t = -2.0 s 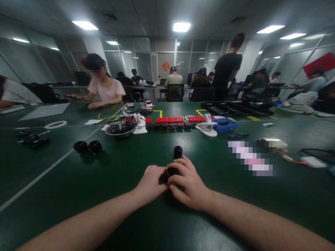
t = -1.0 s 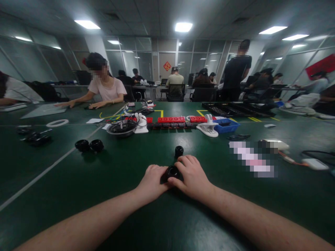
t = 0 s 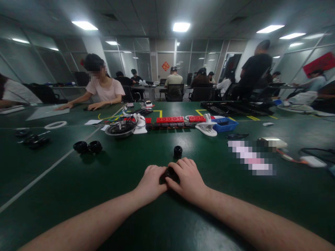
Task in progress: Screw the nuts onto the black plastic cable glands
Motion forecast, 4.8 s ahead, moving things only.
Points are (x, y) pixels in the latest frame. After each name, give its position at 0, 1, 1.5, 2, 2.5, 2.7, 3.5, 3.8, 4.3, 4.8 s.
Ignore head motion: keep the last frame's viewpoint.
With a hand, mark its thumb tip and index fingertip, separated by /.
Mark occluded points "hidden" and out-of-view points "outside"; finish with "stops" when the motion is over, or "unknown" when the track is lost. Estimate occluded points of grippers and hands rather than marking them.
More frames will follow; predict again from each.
right hand: (169, 179)/(169, 168) (171, 184)/(169, 174) (170, 185)/(167, 174) (168, 190)/(165, 179) (171, 189)/(168, 184) (173, 185)/(171, 184) (172, 174)/(176, 171) (167, 180)/(173, 169) (169, 179)/(169, 167) (169, 179)/(169, 168)

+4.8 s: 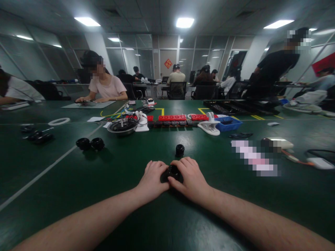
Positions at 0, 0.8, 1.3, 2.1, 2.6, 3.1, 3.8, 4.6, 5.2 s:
right hand: (171, 178)/(171, 167) (172, 178)/(170, 166) (173, 181)/(167, 169) (174, 184)/(167, 177) (176, 180)/(174, 180) (175, 172)/(178, 171) (167, 179)/(174, 169) (170, 178)/(171, 167) (170, 178)/(170, 167)

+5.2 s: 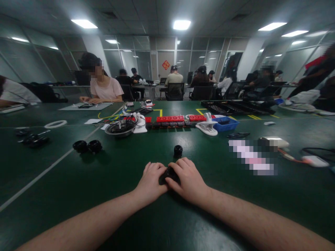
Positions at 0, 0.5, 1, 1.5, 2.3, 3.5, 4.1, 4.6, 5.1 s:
left hand: (168, 183)/(169, 175) (166, 182)/(169, 174) (168, 183)/(169, 176) (171, 181)/(167, 172) (170, 182)/(169, 173) (169, 184)/(171, 174) (171, 186)/(172, 177) stops
right hand: (168, 179)/(169, 168) (170, 180)/(166, 171) (170, 188)/(165, 181) (176, 175)/(175, 178) (167, 175)/(170, 164) (170, 179)/(169, 171) (171, 183)/(171, 174) stops

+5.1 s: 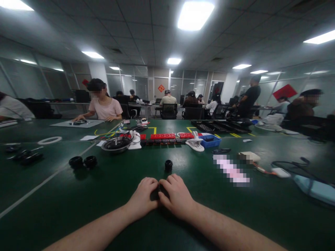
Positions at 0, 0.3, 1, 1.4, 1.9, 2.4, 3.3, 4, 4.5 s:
right hand: (161, 193)/(160, 186) (161, 193)/(160, 184) (161, 192)/(159, 184) (159, 194)/(156, 186) (160, 196)/(158, 197) (165, 185)/(167, 187) (160, 191)/(162, 184) stops

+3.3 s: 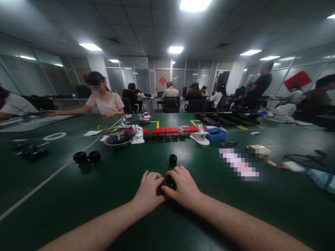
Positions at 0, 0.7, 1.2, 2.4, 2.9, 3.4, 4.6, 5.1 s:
right hand: (165, 187)/(167, 179) (166, 188)/(166, 179) (166, 188)/(166, 179) (168, 188)/(164, 180) (166, 191)/(160, 183) (168, 191)/(162, 189) (164, 190)/(167, 180) (166, 189)/(166, 179)

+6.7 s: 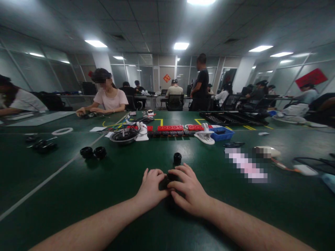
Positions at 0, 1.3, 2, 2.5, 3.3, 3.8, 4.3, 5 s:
black plastic ring nut: (171, 181) (175, 184) (175, 184) (177, 179) (192, 164) (189, 169) (189, 174) (189, 179)
black cable gland body: (165, 183) (169, 187) (169, 188) (170, 189) (174, 188) (172, 185) stops
left hand: (169, 190)/(168, 181) (171, 195)/(171, 185) (172, 197)/(173, 187) (176, 199)/(173, 188) (176, 198)/(175, 185) (175, 193)/(172, 181) stops
right hand: (174, 192)/(168, 189) (167, 195)/(172, 179) (169, 194)/(172, 182) (172, 187)/(172, 173) (185, 168)/(191, 158) (185, 174)/(188, 165) (189, 180)/(187, 171) (187, 187)/(187, 178)

